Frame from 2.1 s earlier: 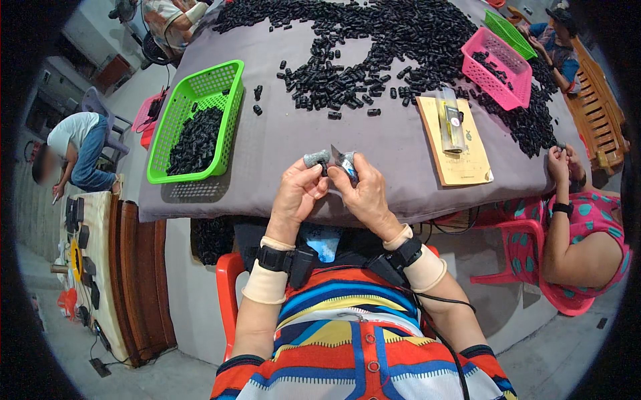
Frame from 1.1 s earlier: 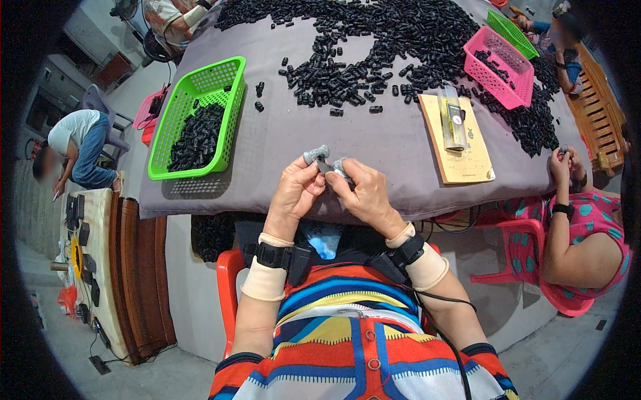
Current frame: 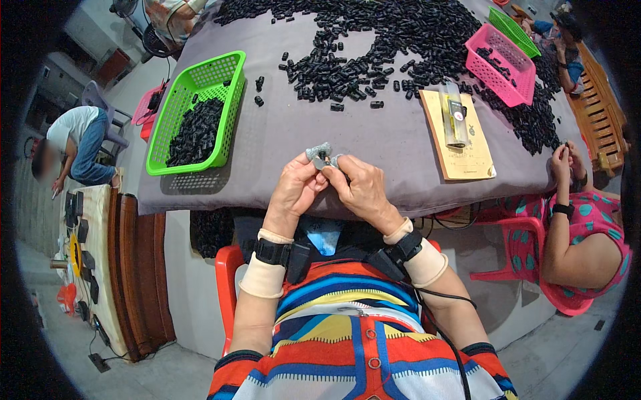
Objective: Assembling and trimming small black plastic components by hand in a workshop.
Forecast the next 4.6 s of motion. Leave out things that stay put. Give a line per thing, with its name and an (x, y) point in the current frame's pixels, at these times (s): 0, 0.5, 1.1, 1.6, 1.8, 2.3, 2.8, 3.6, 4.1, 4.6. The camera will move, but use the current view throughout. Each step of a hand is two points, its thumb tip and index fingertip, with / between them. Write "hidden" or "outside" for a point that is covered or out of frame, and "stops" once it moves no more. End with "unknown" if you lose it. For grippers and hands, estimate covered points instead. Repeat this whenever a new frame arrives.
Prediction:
small trimming knife with blue handle: (327, 166) (325, 164) (325, 164) (325, 165) (325, 165) (323, 164) (323, 163) (326, 165) (324, 161) (339, 150)
small black plastic component: (324, 156) (323, 154) (324, 153) (323, 155) (323, 154) (321, 154) (322, 153) (323, 154) (321, 157) (210, 120)
left hand: (317, 158)/(325, 148) (317, 156)/(324, 151) (317, 156)/(324, 149) (317, 158)/(324, 150) (317, 156)/(324, 151) (317, 156)/(323, 151) (318, 157)/(324, 149) (317, 157)/(324, 150) (316, 159)/(324, 151) (214, 120)/(211, 109)
right hand: (327, 169)/(341, 173) (325, 168)/(338, 172) (325, 167)/(339, 171) (325, 167)/(338, 171) (324, 168)/(338, 171) (323, 167)/(336, 170) (324, 166)/(338, 170) (326, 166)/(340, 172) (326, 164)/(339, 169) (340, 155)/(352, 166)

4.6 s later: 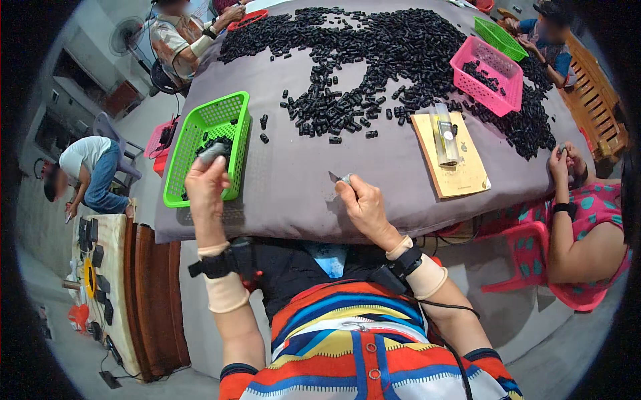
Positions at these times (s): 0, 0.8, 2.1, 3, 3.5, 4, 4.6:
small trimming knife with blue handle: (339, 180) (347, 174) (331, 195) (343, 184) (338, 184) (330, 195) (329, 196)
small black plastic component: (335, 140) (330, 138) (322, 185) (330, 190) (326, 190) stops
left hand: (225, 158)/(221, 149) (334, 143)/(335, 137) (316, 188)/(323, 179) (326, 193)/(331, 182) (321, 189)/(325, 177) stops
right hand: (339, 185)/(352, 194) (352, 176)/(352, 188) (333, 198)/(343, 200) (337, 190)/(351, 192) (339, 192)/(351, 195) (332, 198)/(342, 200) (331, 199)/(341, 201)

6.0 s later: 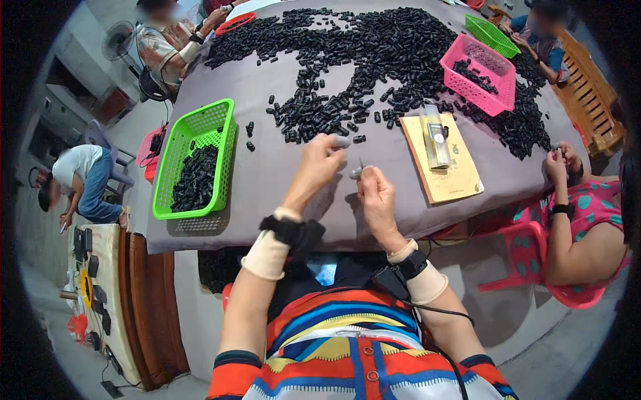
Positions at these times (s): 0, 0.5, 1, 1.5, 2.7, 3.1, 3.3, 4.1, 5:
small trimming knife with blue handle: (363, 169) (374, 159) (326, 194) (319, 203) (328, 196) (319, 205) stops
small black plastic component: (360, 139) (352, 141) (313, 195) (311, 195) (313, 200) (310, 197) stops
left hand: (341, 151)/(341, 142) (354, 147)/(357, 141) (309, 195)/(313, 182) (308, 201)/(313, 187) (308, 199)/(313, 189) (304, 199)/(310, 185) (305, 200)/(310, 185) (306, 199)/(312, 189) (306, 200)/(311, 191)
right hand: (363, 170)/(359, 186) (379, 160)/(371, 176) (330, 197)/(340, 200) (321, 207)/(331, 207) (323, 202)/(337, 201) (321, 208)/(332, 210) stops

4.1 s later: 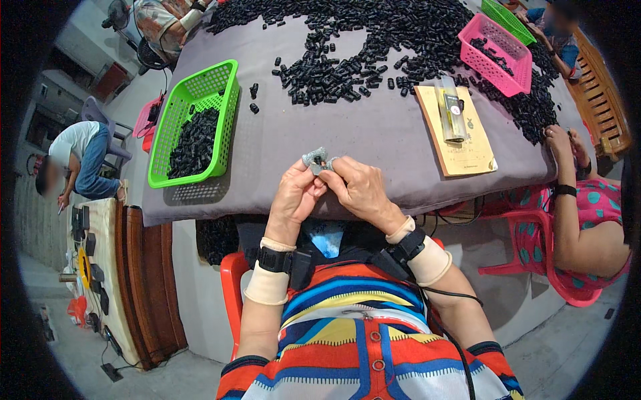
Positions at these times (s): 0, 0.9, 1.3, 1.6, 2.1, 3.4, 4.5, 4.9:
small trimming knife with blue handle: (324, 170) (324, 171) (323, 170) (323, 170) (329, 164) (357, 142) (329, 166) (329, 166)
small black plastic component: hidden hidden hidden hidden hidden (350, 98) (319, 157) (318, 159)
left hand: (314, 164)/(320, 154) (314, 165)/(320, 155) (314, 164)/(320, 155) (316, 165)/(322, 155) (311, 166)/(318, 156) (346, 103)/(349, 94) (313, 160)/(319, 148) (313, 162)/(320, 150)
right hand: (325, 173)/(337, 176) (326, 175)/(338, 177) (325, 173)/(338, 176) (324, 173)/(337, 176) (332, 167)/(342, 172) (359, 145)/(355, 162) (331, 171)/(341, 173) (329, 171)/(340, 174)

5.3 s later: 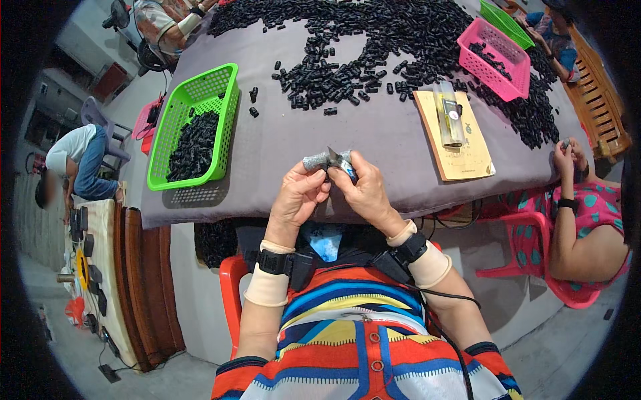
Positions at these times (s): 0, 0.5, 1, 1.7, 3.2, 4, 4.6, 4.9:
small trimming knife with blue handle: (342, 163) (338, 166) (327, 173) (325, 175) (320, 175) (322, 177) (325, 172) (334, 163)
small black plastic component: (327, 171) (325, 168) (317, 164) (317, 166) (317, 165) (317, 167) (318, 167) (223, 144)
left hand: (320, 171)/(324, 160) (320, 171)/(325, 161) (313, 170)/(318, 156) (313, 171)/(318, 157) (313, 172)/(319, 161) (312, 172)/(318, 161) (313, 171)/(318, 160) (224, 145)/(222, 131)
right hand: (334, 169)/(347, 170) (331, 173)/(346, 172) (330, 177)/(340, 178) (329, 178)/(338, 180) (323, 179)/(334, 181) (324, 179)/(335, 181) (328, 175)/(339, 179) (338, 166)/(349, 175)

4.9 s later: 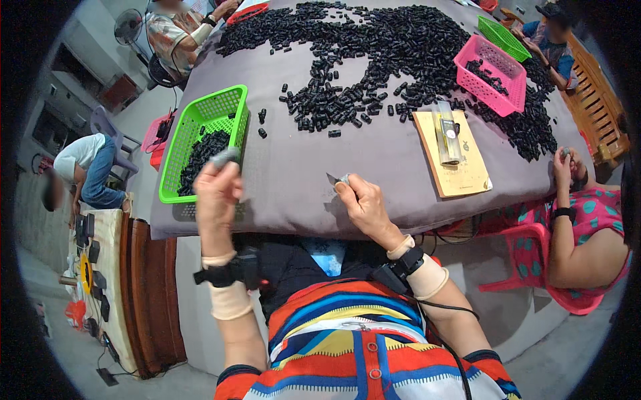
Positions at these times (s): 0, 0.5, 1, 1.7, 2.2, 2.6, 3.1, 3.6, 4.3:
small trimming knife with blue handle: (337, 182) (352, 170) (353, 168) (329, 191) (327, 191) stops
small black plastic component: (335, 133) (335, 133) (332, 148) (322, 181) stops
left hand: (234, 164)/(231, 151) (324, 142)/(325, 130) (330, 147)/(332, 139) (316, 183)/(322, 170) (315, 186)/(322, 176) stops
right hand: (340, 185)/(351, 193) (354, 173)/(354, 187) (355, 169)/(354, 185) (331, 194)/(341, 197) stops

